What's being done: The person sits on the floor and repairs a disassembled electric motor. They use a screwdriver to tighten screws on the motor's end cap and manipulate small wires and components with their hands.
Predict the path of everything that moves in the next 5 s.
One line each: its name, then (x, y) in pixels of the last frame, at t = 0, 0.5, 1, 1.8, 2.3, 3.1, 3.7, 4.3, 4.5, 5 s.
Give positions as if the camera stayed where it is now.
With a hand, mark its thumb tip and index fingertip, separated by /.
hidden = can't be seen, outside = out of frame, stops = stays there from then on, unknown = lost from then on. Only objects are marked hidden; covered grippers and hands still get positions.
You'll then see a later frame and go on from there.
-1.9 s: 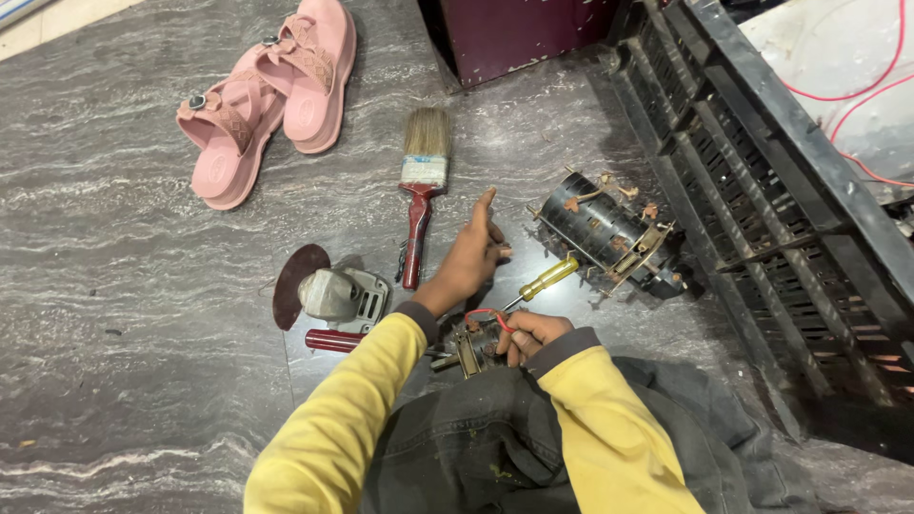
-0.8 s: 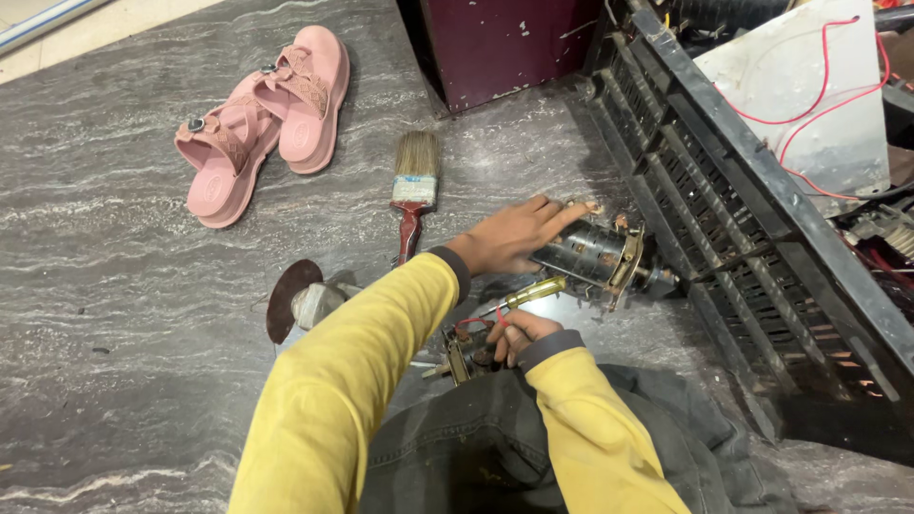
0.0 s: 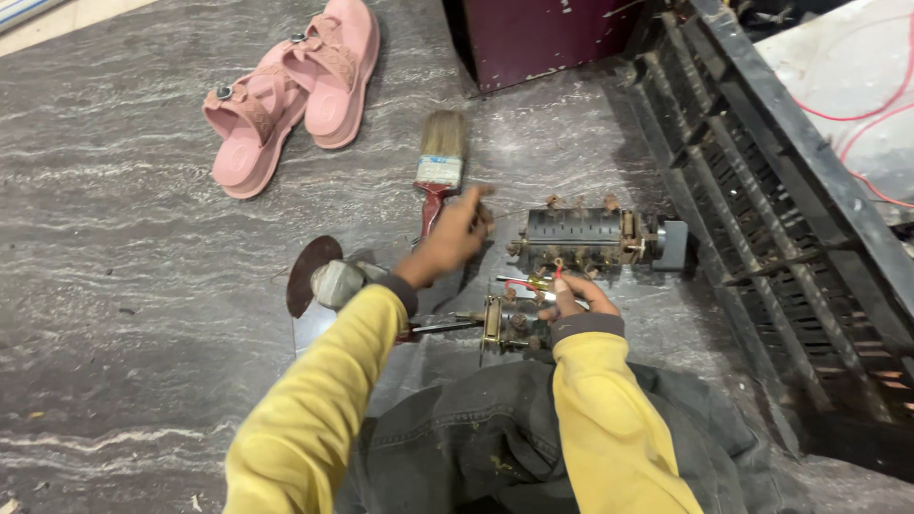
short red wire: (548, 287) (549, 290) (548, 290) (543, 285) (541, 285) (539, 286) (540, 284) (541, 282) (544, 288) (561, 308)
left hand: (500, 219)/(504, 174) (519, 259)/(522, 212) (501, 251)/(517, 207) (526, 274)/(523, 223) (529, 275)/(533, 226) (528, 271)/(531, 230) (529, 270)/(532, 226) (537, 270)/(550, 224) (527, 273)/(551, 230) (536, 280)/(560, 241)
right hand: (559, 282)/(559, 275) (560, 285)/(557, 279) (559, 285)/(556, 279) (547, 283)/(549, 277) (539, 290)/(543, 277) (540, 294)/(542, 278) (537, 293)/(538, 279) (539, 293)/(543, 284) (540, 292)/(540, 285) (563, 278)/(576, 292)

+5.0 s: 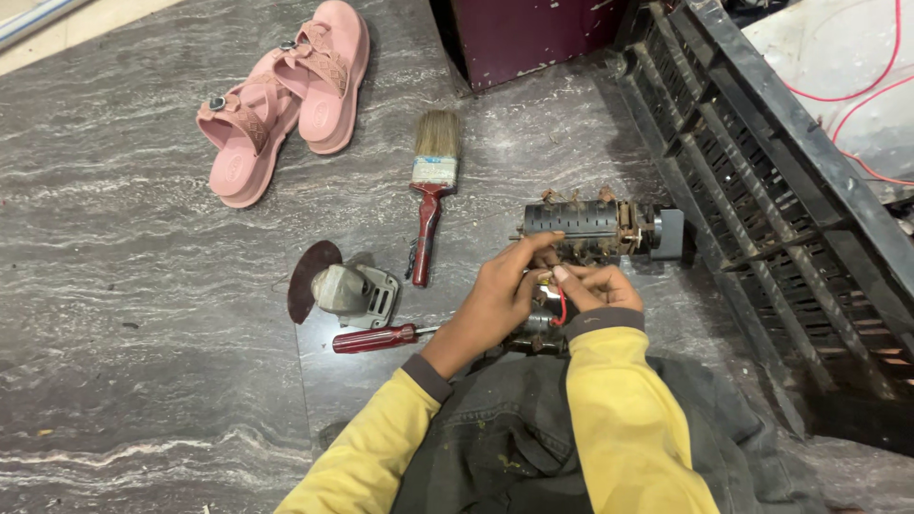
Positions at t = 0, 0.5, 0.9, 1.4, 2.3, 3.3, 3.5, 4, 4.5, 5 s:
left hand: (536, 275)/(559, 235) (538, 279)/(564, 235) (547, 274)/(557, 238) (529, 276)/(514, 233) (542, 271)/(545, 240) (547, 265)/(549, 228) (542, 268)/(550, 228) (543, 263)/(543, 224) (542, 268)/(542, 222) (542, 265)/(529, 221)
right hand: (564, 273)/(578, 286) (569, 274)/(566, 260) (563, 267)/(560, 263) (552, 281)/(557, 261) (558, 269)/(558, 260) (573, 263)/(567, 255) (572, 265)/(567, 257) (561, 263)/(557, 257) stops

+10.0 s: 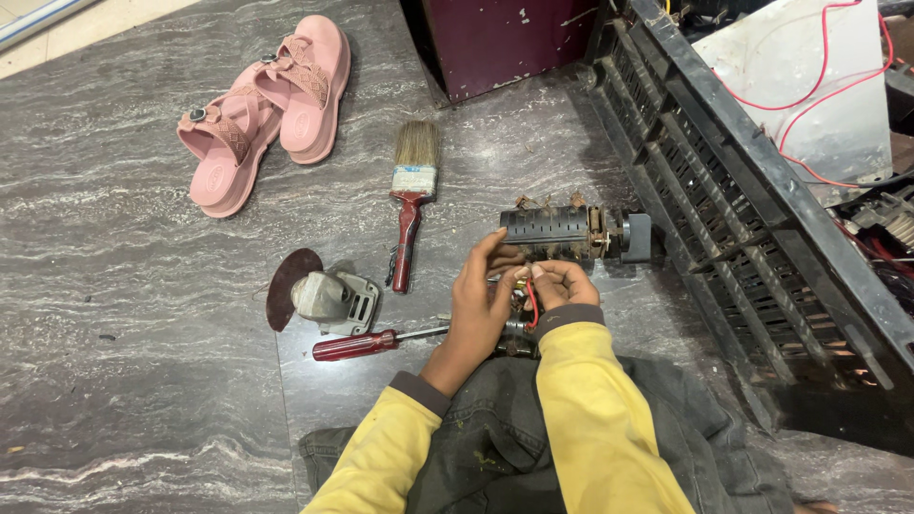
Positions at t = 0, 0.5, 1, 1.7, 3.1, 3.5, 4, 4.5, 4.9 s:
left hand: (516, 270)/(503, 231) (517, 278)/(517, 236) (519, 275)/(518, 239) (515, 276)/(508, 229) (526, 277)/(523, 241) (523, 272)/(517, 238) (526, 277)/(526, 239) (529, 272)/(515, 236) (524, 277)/(526, 238)

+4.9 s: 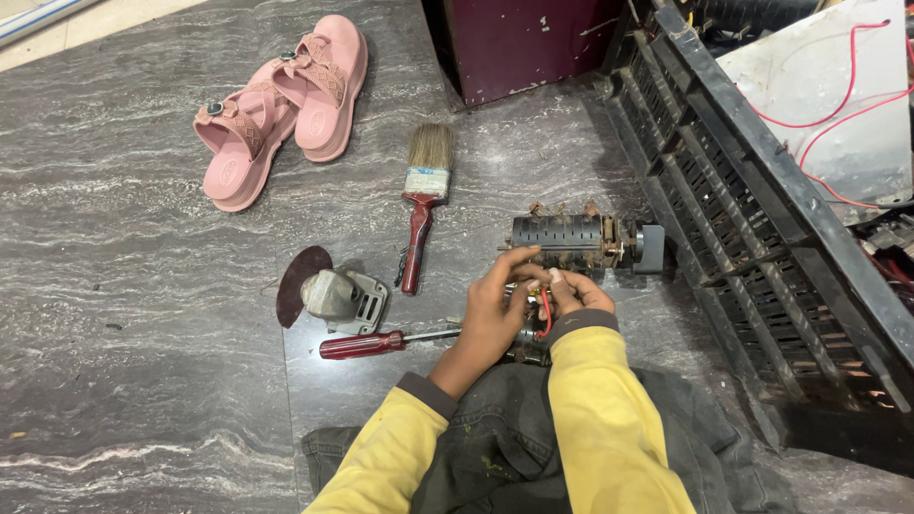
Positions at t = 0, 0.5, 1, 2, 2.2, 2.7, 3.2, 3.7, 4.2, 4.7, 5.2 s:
right hand: (554, 273)/(546, 273) (550, 273)/(544, 273) (556, 273)/(550, 272) (553, 272)/(550, 266) (552, 275)/(549, 266) (552, 275)/(543, 268) (547, 278)/(538, 278) (551, 278)/(540, 274) (547, 280)/(538, 274) (547, 280)/(535, 274) (542, 288)/(534, 276)

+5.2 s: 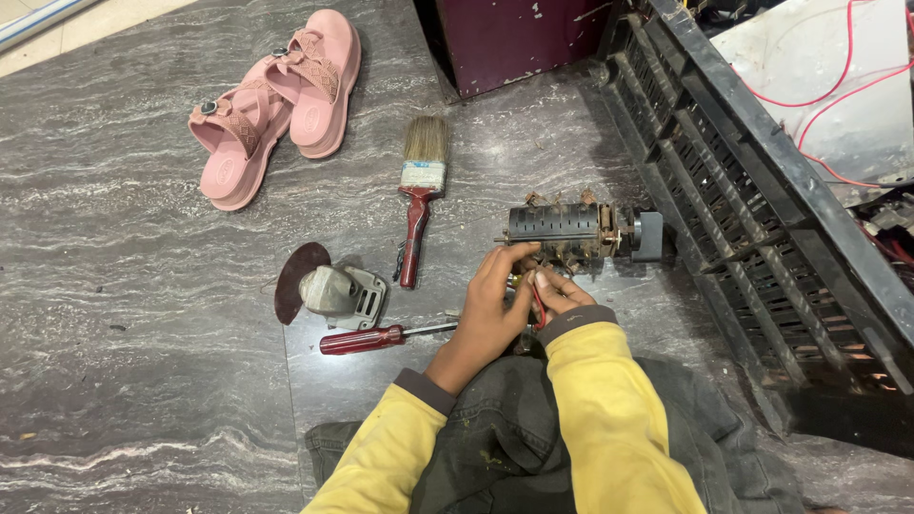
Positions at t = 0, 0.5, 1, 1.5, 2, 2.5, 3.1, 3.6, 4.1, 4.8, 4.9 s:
left hand: (531, 276)/(535, 245) (533, 269)/(537, 244) (534, 271)/(544, 241) (532, 265)/(529, 231) (525, 271)/(541, 240) (527, 267)/(530, 233) (533, 254)/(536, 222) (529, 245)/(526, 208) (526, 248)/(528, 204) (523, 250)/(515, 208) (524, 245)/(510, 208)
right hand: (544, 280)/(535, 268) (541, 283)/(535, 274) (542, 278)/(533, 258) (542, 281)/(541, 264) (542, 280)/(541, 264) (539, 281)/(538, 264) (545, 270)/(549, 248) (543, 260)/(547, 239) (542, 260)/(547, 242) (535, 266)/(541, 249) (531, 266)/(538, 248)

